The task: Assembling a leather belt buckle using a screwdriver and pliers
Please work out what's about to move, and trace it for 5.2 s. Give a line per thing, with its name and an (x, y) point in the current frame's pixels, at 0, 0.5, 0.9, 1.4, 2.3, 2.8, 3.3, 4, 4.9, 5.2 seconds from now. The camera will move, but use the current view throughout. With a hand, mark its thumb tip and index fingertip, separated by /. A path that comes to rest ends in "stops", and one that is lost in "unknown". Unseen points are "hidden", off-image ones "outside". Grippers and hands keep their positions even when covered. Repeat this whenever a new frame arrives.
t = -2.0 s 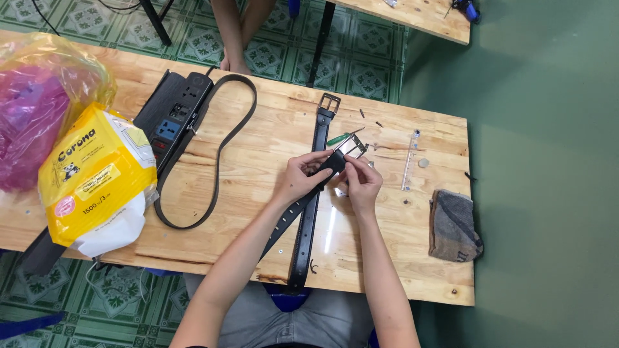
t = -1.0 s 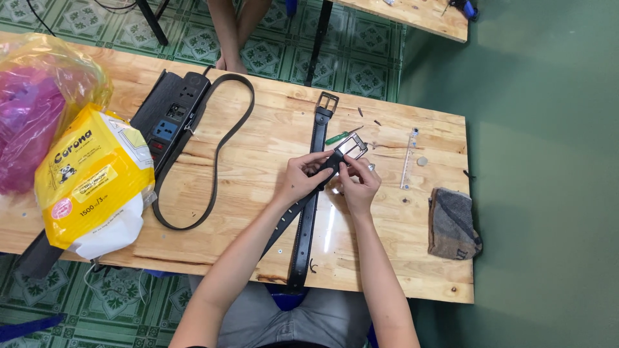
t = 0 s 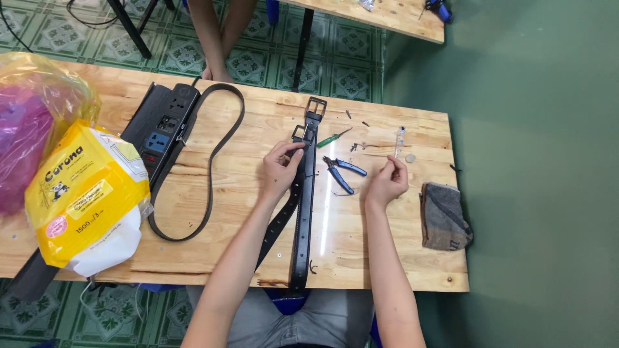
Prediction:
left hand: (303, 150)/(305, 144) (303, 154)/(305, 147) (304, 155)/(306, 148) (309, 159)/(312, 149) (302, 153)/(304, 143) (303, 155)/(303, 145) (313, 161)/(316, 143) (320, 165)/(324, 147) stops
right hand: (391, 163)/(390, 158) (363, 159)/(368, 149) (360, 153)/(364, 148) (369, 154)/(370, 152) (325, 174)/(326, 171) (307, 184)/(310, 182) (324, 170)/(326, 170) (325, 167)/(326, 164) (327, 164)/(326, 160) (329, 165)/(336, 162)

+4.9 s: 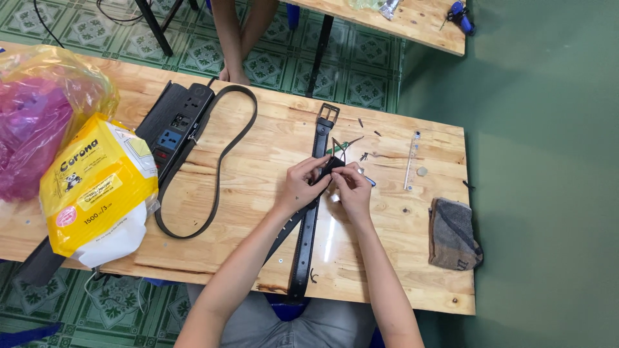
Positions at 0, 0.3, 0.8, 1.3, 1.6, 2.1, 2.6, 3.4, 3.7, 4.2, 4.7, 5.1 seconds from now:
small green screwdriver: (343, 146) (343, 146) (343, 146) (343, 146) (343, 146) (343, 146) (365, 150) (354, 172) (349, 174) (348, 174) (341, 180) (340, 179)
left hand: (330, 175)/(331, 156) (331, 175)/(334, 156) (332, 177)/(339, 163) (332, 177)/(336, 171) (326, 170)/(329, 165) (305, 157)/(307, 149) (307, 158)/(309, 150) (322, 165)/(324, 160) (324, 167)/(327, 163) stops
right hand: (334, 172)/(333, 169) (337, 173)/(344, 170) (338, 173)/(346, 175) (337, 173)/(340, 170) (343, 170)/(343, 167) (319, 172)/(323, 153) (353, 165)/(354, 158) (374, 170)/(370, 171) (365, 174)/(360, 175) (366, 176)/(356, 176) (347, 184)/(339, 181) (346, 184)/(343, 176)

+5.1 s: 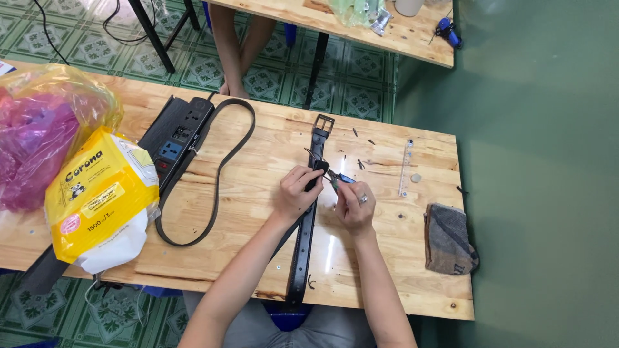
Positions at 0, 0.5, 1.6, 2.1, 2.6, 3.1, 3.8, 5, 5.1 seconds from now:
small green screwdriver: (335, 184) (335, 187) (336, 184) (335, 182) (338, 185) (339, 184) (347, 187) (310, 159) (310, 159)
left hand: (320, 175)/(324, 172) (319, 175)/(323, 174) (319, 175)/(321, 175) (315, 172)/(320, 170) (318, 173)/(320, 171) (318, 173)/(320, 171) (320, 176)/(324, 174) (316, 172)/(313, 162) (316, 172)/(313, 162)
right hand: (341, 189)/(338, 181) (345, 187)/(345, 184) (347, 185)/(348, 185) (336, 185)/(338, 182) (334, 187)/(337, 185) (337, 183)/(341, 183) (345, 186)/(349, 181) (314, 156)/(307, 146) (312, 156)/(306, 147)

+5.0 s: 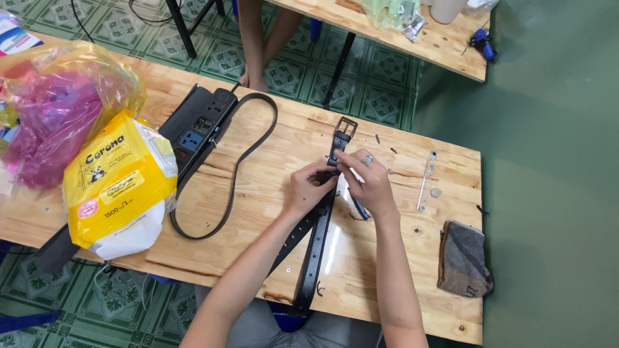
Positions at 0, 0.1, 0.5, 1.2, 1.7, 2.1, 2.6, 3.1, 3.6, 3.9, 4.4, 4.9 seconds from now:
left hand: (337, 178)/(335, 167) (337, 178)/(335, 167) (337, 178)/(335, 166) (335, 177)/(327, 155) stops

